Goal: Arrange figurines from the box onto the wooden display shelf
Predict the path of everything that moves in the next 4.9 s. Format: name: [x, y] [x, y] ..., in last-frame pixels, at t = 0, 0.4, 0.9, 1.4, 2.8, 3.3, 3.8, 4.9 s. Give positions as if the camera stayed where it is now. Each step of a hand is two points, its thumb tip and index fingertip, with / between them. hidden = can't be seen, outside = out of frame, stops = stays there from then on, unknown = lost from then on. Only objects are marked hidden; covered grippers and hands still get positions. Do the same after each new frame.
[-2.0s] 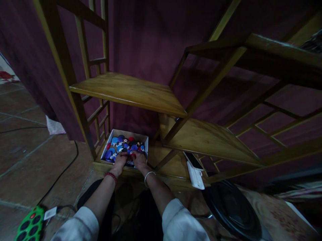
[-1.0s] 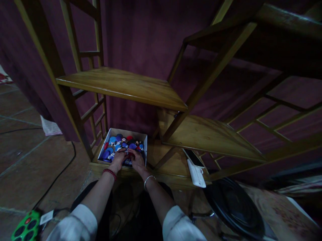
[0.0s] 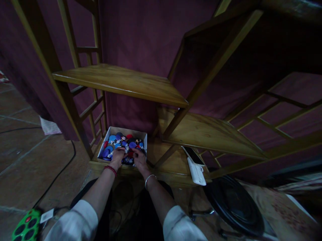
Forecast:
right hand: [135, 154]/[131, 149] [134, 154]/[130, 151] [133, 154]/[131, 149] [135, 153]/[131, 146] [130, 144]/[129, 136] [131, 143]/[129, 139] [127, 146]/[125, 145] [134, 148]/[131, 143]

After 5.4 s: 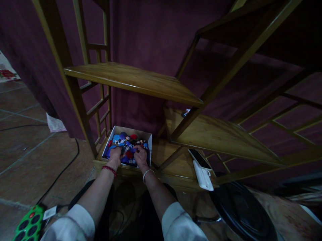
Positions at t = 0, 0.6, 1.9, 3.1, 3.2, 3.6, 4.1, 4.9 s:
dark round figurine base: hidden [123, 151] [123, 151] [125, 151] [125, 151] [126, 150] [126, 149] [129, 151]
right hand: [137, 152]/[133, 149] [132, 147]/[129, 141] [129, 147]/[128, 142] [130, 148]/[131, 142] [129, 148]/[131, 142] [134, 148]/[131, 142] [132, 150]/[131, 145] [133, 150]/[134, 144]

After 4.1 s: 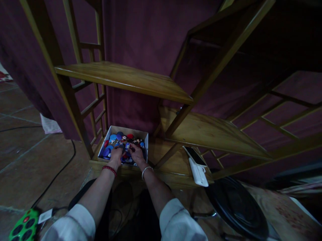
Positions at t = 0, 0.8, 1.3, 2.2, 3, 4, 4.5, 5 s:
dark round figurine base: [123, 148] [126, 150] [124, 148] hidden hidden [112, 147] stops
right hand: [128, 149]/[127, 144] [130, 149]/[130, 143] [131, 148]/[130, 143] [124, 155]/[124, 152] [122, 150]/[119, 149] [122, 144]/[119, 142] [117, 146]/[118, 143] [120, 142]/[119, 141]

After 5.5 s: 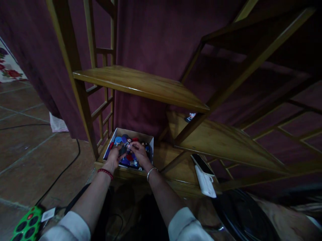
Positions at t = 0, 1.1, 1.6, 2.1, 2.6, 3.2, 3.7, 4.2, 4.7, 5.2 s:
dark round figurine base: [122, 151] [135, 158] [140, 155] [145, 162] [150, 172] [150, 172] [150, 175] stops
small pink-haired figurine: [129, 147] [146, 155] [152, 153] [161, 159] [167, 164] [166, 166] [166, 168] stops
left hand: [122, 148]/[123, 147] [131, 158]/[133, 156] [138, 157]/[139, 148] [143, 161]/[144, 149] [149, 167]/[149, 161] [148, 164]/[150, 161] [150, 165]/[152, 164] [149, 164]/[152, 164] [148, 164]/[150, 163] [151, 165]/[152, 163]
right hand: [129, 147]/[130, 146] [146, 155]/[143, 150] [154, 154]/[150, 147] [160, 165]/[158, 149] [166, 172]/[164, 153] [166, 173]/[164, 154] [166, 176]/[163, 154] [164, 176]/[162, 154] [166, 178]/[164, 156] [164, 178]/[163, 158]

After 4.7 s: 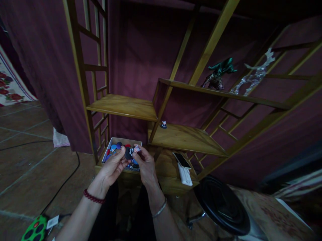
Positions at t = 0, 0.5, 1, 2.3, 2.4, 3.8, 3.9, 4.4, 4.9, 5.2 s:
dark round figurine base: [128, 154] [128, 154] [127, 154] [126, 156] [125, 157] [126, 161] [126, 161] [128, 158] stops
small pink-haired figurine: [135, 150] [135, 150] [134, 150] [131, 153] [131, 153] [131, 156] [131, 156] [134, 151] stops
left hand: [126, 149]/[128, 149] [127, 149]/[130, 149] [126, 149]/[128, 148] [125, 152]/[129, 151] [124, 152]/[128, 151] [125, 156]/[129, 153] [125, 156]/[129, 153] [126, 158]/[128, 155] [127, 156]/[130, 155] [127, 155]/[130, 154]
right hand: [134, 153]/[135, 145] [133, 154]/[135, 146] [133, 153]/[134, 146] [131, 156]/[129, 148] [131, 157]/[129, 149] [131, 159]/[127, 150] [131, 160]/[127, 151] [132, 155]/[131, 148] stops

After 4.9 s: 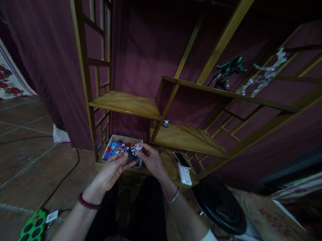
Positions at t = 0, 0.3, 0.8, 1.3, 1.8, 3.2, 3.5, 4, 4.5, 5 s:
dark round figurine base: [131, 156] [131, 156] [130, 156] [132, 162] [132, 162] [125, 158] [125, 158] [126, 157] [126, 155] [126, 154]
small pink-haired figurine: [137, 149] [136, 149] [134, 149] [136, 154] [135, 155] [127, 151] [127, 151] [128, 150] stops
left hand: [130, 154]/[133, 153] [130, 153]/[133, 153] [129, 154]/[133, 153] [130, 157]/[135, 156] [132, 158]/[137, 160] [124, 155]/[128, 155] [124, 155]/[127, 154] [124, 154]/[127, 150] stops
right hand: [135, 152]/[135, 146] [135, 152]/[134, 146] [134, 153]/[133, 146] [134, 158]/[132, 151] [134, 160]/[130, 153] [127, 155]/[124, 150] [127, 156]/[124, 149] [128, 154]/[123, 147] stops

